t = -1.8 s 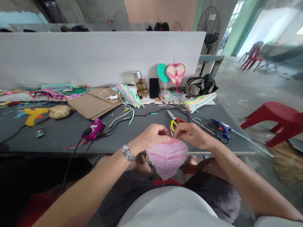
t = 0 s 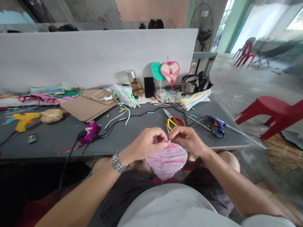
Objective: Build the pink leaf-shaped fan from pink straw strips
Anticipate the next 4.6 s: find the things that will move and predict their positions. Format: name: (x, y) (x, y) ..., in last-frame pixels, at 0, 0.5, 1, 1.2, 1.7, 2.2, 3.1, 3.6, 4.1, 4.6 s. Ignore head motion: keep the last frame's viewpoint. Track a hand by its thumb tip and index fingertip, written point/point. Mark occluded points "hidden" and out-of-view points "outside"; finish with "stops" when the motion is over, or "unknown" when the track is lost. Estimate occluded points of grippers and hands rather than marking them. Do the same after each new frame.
pink leaf-shaped straw fan: (166, 160) (166, 161) (168, 159) (165, 149) (154, 146) (151, 146) (154, 145) (149, 143) (152, 145) (147, 138)
left hand: (168, 143)/(166, 145) (167, 144)/(166, 145) (165, 142)/(166, 139) (162, 136)/(158, 133) (149, 151)/(152, 145) (146, 143)/(147, 142) (149, 135)/(148, 138) (143, 132)/(141, 135) (142, 139)/(142, 139) (140, 128)/(140, 126)
right hand: (170, 141)/(171, 141) (174, 144)/(171, 146) (172, 148)/(172, 147) (170, 147)/(168, 147) (156, 149)/(148, 150) (153, 148)/(147, 148) (153, 143)/(148, 144) (182, 132)/(180, 132) (175, 126)/(175, 121) (176, 122)/(178, 122)

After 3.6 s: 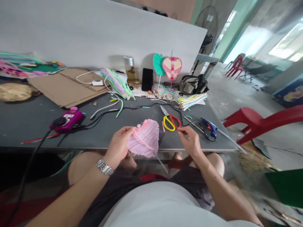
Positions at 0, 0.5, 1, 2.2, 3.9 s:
scissors with red and yellow handles: (169, 119) (167, 117) (174, 118) (166, 137) (158, 135)
left hand: (139, 128)/(135, 131) (136, 135)/(136, 135) (135, 123)/(134, 121) (145, 128)/(146, 126) (142, 130)/(142, 129)
right hand: (179, 132)/(176, 132) (170, 125)/(170, 120) (172, 121)/(174, 121) (171, 143)/(172, 138) (161, 140)/(166, 136)

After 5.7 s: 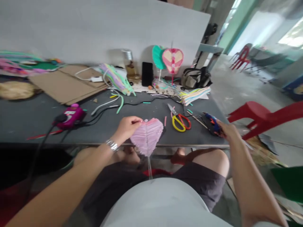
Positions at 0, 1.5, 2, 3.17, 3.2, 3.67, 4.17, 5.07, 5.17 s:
blue hot glue gun: (214, 124) (148, 128) (148, 129) (148, 129) (148, 129) (149, 130) (183, 111) (186, 112) (187, 112)
thin wooden stick: (197, 120) (197, 120) (197, 120) (197, 120) (197, 120) (197, 120) (194, 116) (187, 109) (185, 102)
right hand: (216, 116)/(217, 124) (156, 133)/(159, 135) (156, 132)/(158, 135) (158, 132)/(158, 135) (158, 132)/(158, 135) (156, 132)/(158, 135) (181, 119)/(186, 118) (191, 114)/(191, 116) (181, 105)/(183, 107)

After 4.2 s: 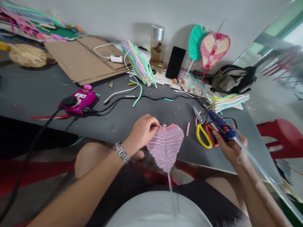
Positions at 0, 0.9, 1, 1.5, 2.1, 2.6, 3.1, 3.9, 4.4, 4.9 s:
blue hot glue gun: (223, 126) (230, 130) (231, 130) (234, 132) stops
thin wooden stick: (222, 132) (221, 120) (228, 113) (166, 97) (150, 105) (149, 105) (152, 102) (157, 102) (157, 103) (161, 107)
left hand: (155, 127)/(158, 127) (156, 127)/(158, 128) (156, 127)/(158, 128) (156, 126)/(156, 130) (159, 136)/(161, 130) stops
right hand: (212, 132)/(216, 131) (223, 127)/(222, 130) (218, 116)/(220, 118) (162, 113)/(167, 114) (153, 120)/(156, 119) (153, 121)/(156, 121) (156, 121)/(157, 120) (157, 120)/(160, 121) (158, 121)/(160, 122) (160, 123)/(161, 125)

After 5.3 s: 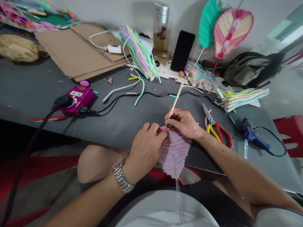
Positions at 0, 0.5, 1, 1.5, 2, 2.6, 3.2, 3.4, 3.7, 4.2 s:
thin wooden stick: (175, 103) (172, 108) (185, 104) (178, 108) (179, 105) (175, 109) (179, 106) (174, 108) (172, 111) (207, 102)
left hand: (166, 138)/(166, 134) (166, 137)/(166, 134) (166, 138)/(167, 133) (166, 138)/(167, 132) (166, 138)/(166, 133) (165, 138)/(167, 132) (166, 138)/(167, 133) (166, 137)/(167, 132) (165, 137)/(167, 132) (162, 137)/(162, 128)
right hand: (165, 121)/(168, 123) (165, 123)/(167, 126) (168, 119)/(169, 122) (167, 122)/(168, 126) (168, 120)/(170, 121) (166, 122)/(167, 126) (167, 120)/(169, 122) (166, 121)/(167, 126) (166, 123)/(167, 128) (189, 113)/(189, 111)

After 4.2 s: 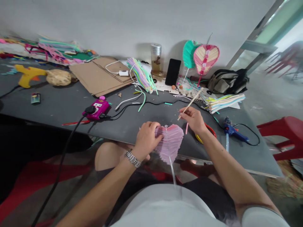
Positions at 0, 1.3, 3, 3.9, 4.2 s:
pink leaf-shaped straw fan: (169, 143) (190, 164) hidden (179, 166) (177, 170)
thin wooden stick: (190, 105) (180, 112) stops
short pink straw piece: (187, 129) hidden (196, 134) (197, 147) (196, 149)
left hand: (160, 135)/(159, 127) (181, 160)/(179, 149) unknown
right hand: (179, 114)/(180, 113) (186, 136)/(181, 130) (193, 142)/(192, 138) (196, 154)/(196, 151) (196, 157)/(195, 153)

